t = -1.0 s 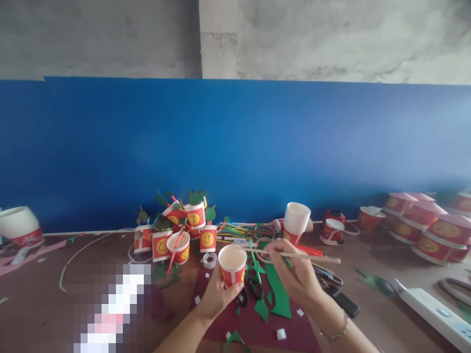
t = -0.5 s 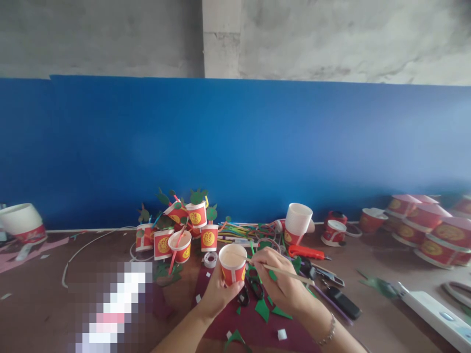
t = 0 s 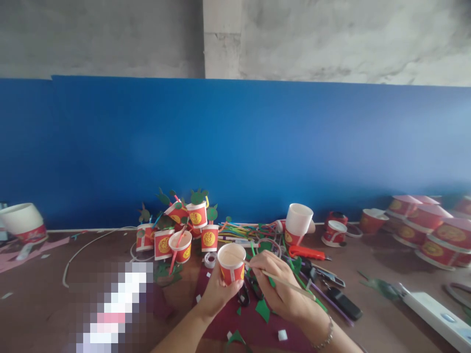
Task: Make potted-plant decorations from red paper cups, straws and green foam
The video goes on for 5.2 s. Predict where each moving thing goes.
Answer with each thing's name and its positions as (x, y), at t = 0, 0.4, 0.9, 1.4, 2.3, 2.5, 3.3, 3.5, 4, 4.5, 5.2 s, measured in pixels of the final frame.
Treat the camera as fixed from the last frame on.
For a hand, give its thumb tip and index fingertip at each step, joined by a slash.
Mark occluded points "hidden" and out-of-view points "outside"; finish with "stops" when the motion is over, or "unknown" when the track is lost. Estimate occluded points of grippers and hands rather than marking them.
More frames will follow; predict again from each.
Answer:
red paper cup: (232, 265) (232, 265) (233, 266) (241, 273) (260, 298) (266, 310) (244, 275) (239, 268) (242, 272) stops
wooden chopstick: (275, 277) (274, 278) (275, 276) (264, 278) (260, 293) (265, 298) (296, 243) (298, 269) (284, 237) (269, 252) (260, 258)
left hand: (242, 279)/(236, 261) (243, 279)/(236, 262) (243, 280)/(237, 265) (256, 290)/(251, 261) (274, 328)/(265, 276) (281, 344)/(277, 294) (254, 290)/(244, 261) (245, 281)/(234, 253) (245, 282)/(235, 258) stops
right hand: (259, 272)/(251, 275) (258, 271)/(251, 274) (257, 270)/(249, 273) (251, 273)/(248, 278) (257, 247)/(256, 272) (248, 262)/(251, 275) (287, 234)/(280, 218) (286, 233)/(273, 231) (265, 247)/(258, 255) (257, 258)/(250, 265) (254, 262)/(251, 271)

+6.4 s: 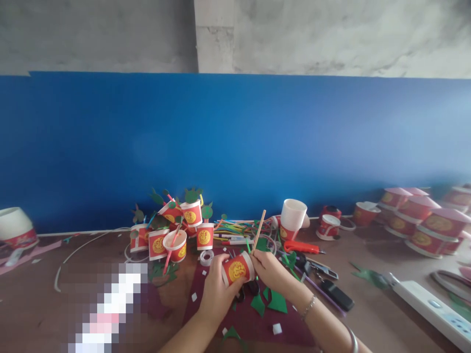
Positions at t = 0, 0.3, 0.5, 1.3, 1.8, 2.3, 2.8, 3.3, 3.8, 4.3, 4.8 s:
red paper cup: (238, 270) (236, 267) (236, 267) (237, 265) (225, 257) (228, 259) (230, 261) (229, 262) stops
wooden chopstick: (256, 243) (256, 243) (256, 243) (249, 241) (224, 233) (222, 245) (215, 247) (211, 251) (210, 251) (210, 250) (208, 247)
left hand: (239, 276)/(229, 258) (234, 269)/(227, 256) (237, 277)/(228, 256) (241, 280)/(229, 256) (230, 265)/(216, 249) (232, 266)/(220, 251) (232, 267)/(216, 250) (230, 269)/(218, 248) (231, 271)/(216, 247) stops
right hand: (251, 255)/(252, 269) (249, 253)/(255, 266) (249, 253)/(255, 266) (246, 254)/(247, 265) (240, 264)/(241, 277) (245, 267)/(245, 278) (245, 270)/(247, 282) (244, 271)/(247, 285) (243, 274)/(245, 287) stops

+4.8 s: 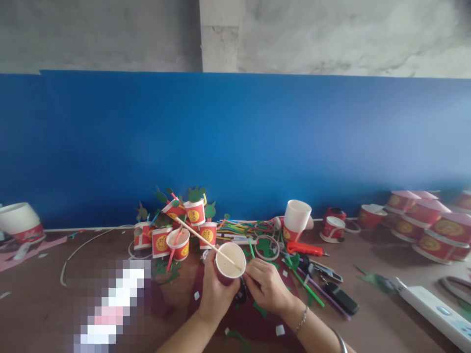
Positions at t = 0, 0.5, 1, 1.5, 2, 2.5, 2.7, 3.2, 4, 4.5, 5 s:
red paper cup: (230, 264) (229, 264) (228, 264) (229, 264) (213, 254) (221, 256) (210, 253) (220, 256) (223, 255) (220, 256) (215, 253)
wooden chopstick: (211, 246) (216, 246) (217, 244) (216, 241) (217, 247) (222, 251) (224, 256) (230, 258) (237, 256) stops
left hand: (232, 272)/(217, 248) (232, 271)/(216, 247) (232, 270)/(216, 247) (232, 271)/(216, 247) (221, 258)/(205, 244) (227, 262)/(210, 243) (219, 255)/(203, 242) (227, 261)/(210, 243) (233, 263)/(223, 250) (229, 261)/(218, 249) (225, 259)/(213, 247)
right hand: (246, 274)/(246, 285) (245, 274)/(245, 285) (246, 275)/(247, 287) (245, 274)/(249, 288) (247, 278)/(252, 293) (243, 271)/(238, 272) (245, 275)/(240, 278) (245, 268)/(237, 267) (247, 265)/(243, 265) (246, 266)/(241, 270) (251, 264)/(243, 262)

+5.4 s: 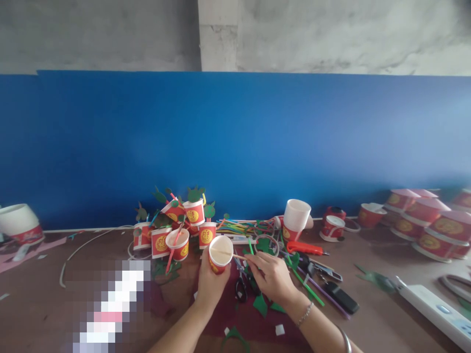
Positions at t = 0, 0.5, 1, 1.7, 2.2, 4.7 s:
red paper cup: (220, 254) (232, 261) (227, 257) (234, 267) (232, 268) (234, 273)
wooden chopstick: (237, 256) (237, 261) (233, 253) (226, 267) (225, 268) hidden
left hand: (228, 262)/(218, 246) (238, 269)/(231, 255) (235, 267)/(223, 252) (245, 282)/(241, 265) (242, 279)/(235, 256) (243, 279)/(234, 255)
right hand: (252, 262)/(244, 259) (244, 262)/(243, 276) (252, 254)/(250, 257) (247, 260)/(246, 264) (257, 242)/(264, 261) unknown

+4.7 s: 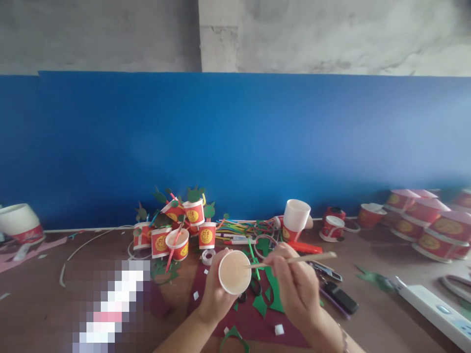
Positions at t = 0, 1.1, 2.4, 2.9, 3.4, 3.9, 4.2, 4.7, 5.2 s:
red paper cup: (234, 273) (236, 279) (220, 271) (214, 262) (213, 250) (216, 256) (219, 257) (222, 263) (223, 265)
wooden chopstick: hidden (259, 266) (220, 265) (214, 261) (226, 269) (230, 284) (239, 296) (240, 283) (243, 304)
left hand: (243, 279)/(233, 255) (247, 295)/(233, 259) (236, 282)/(226, 264) (218, 260)/(216, 252) (210, 250)/(216, 247) (221, 256)/(223, 255) (221, 256)/(229, 259) (222, 257)/(227, 256) (221, 256)/(230, 260)

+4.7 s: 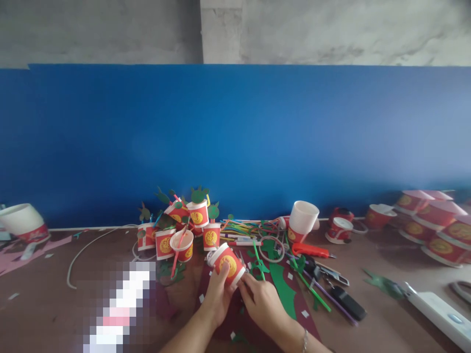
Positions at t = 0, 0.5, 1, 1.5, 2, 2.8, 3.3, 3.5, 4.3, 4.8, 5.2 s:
red paper cup: (227, 267) (229, 268) (229, 269) (230, 264) (222, 262) (239, 268) stops
wooden chopstick: (245, 286) (249, 310) (245, 293) (247, 309) (251, 307) (282, 238) (307, 252) (306, 255) (284, 274) (284, 273) (281, 275)
left hand: (227, 262)/(233, 260) (226, 259)/(236, 263) (231, 263)/(234, 261) (226, 258)/(243, 265) (228, 260)/(229, 258) (246, 281)/(235, 255) (249, 283)/(239, 258) (250, 285)/(241, 259) (250, 286)/(243, 262) (249, 286)/(241, 261) (248, 285)/(239, 261)
right hand: (241, 283)/(238, 288) (234, 282)/(233, 302) (242, 289)/(239, 300) (235, 280)/(234, 299) (236, 288)/(238, 308) (276, 240)/(268, 246) (285, 258)/(280, 261) (279, 257)/(273, 258) (264, 267)/(256, 270) stops

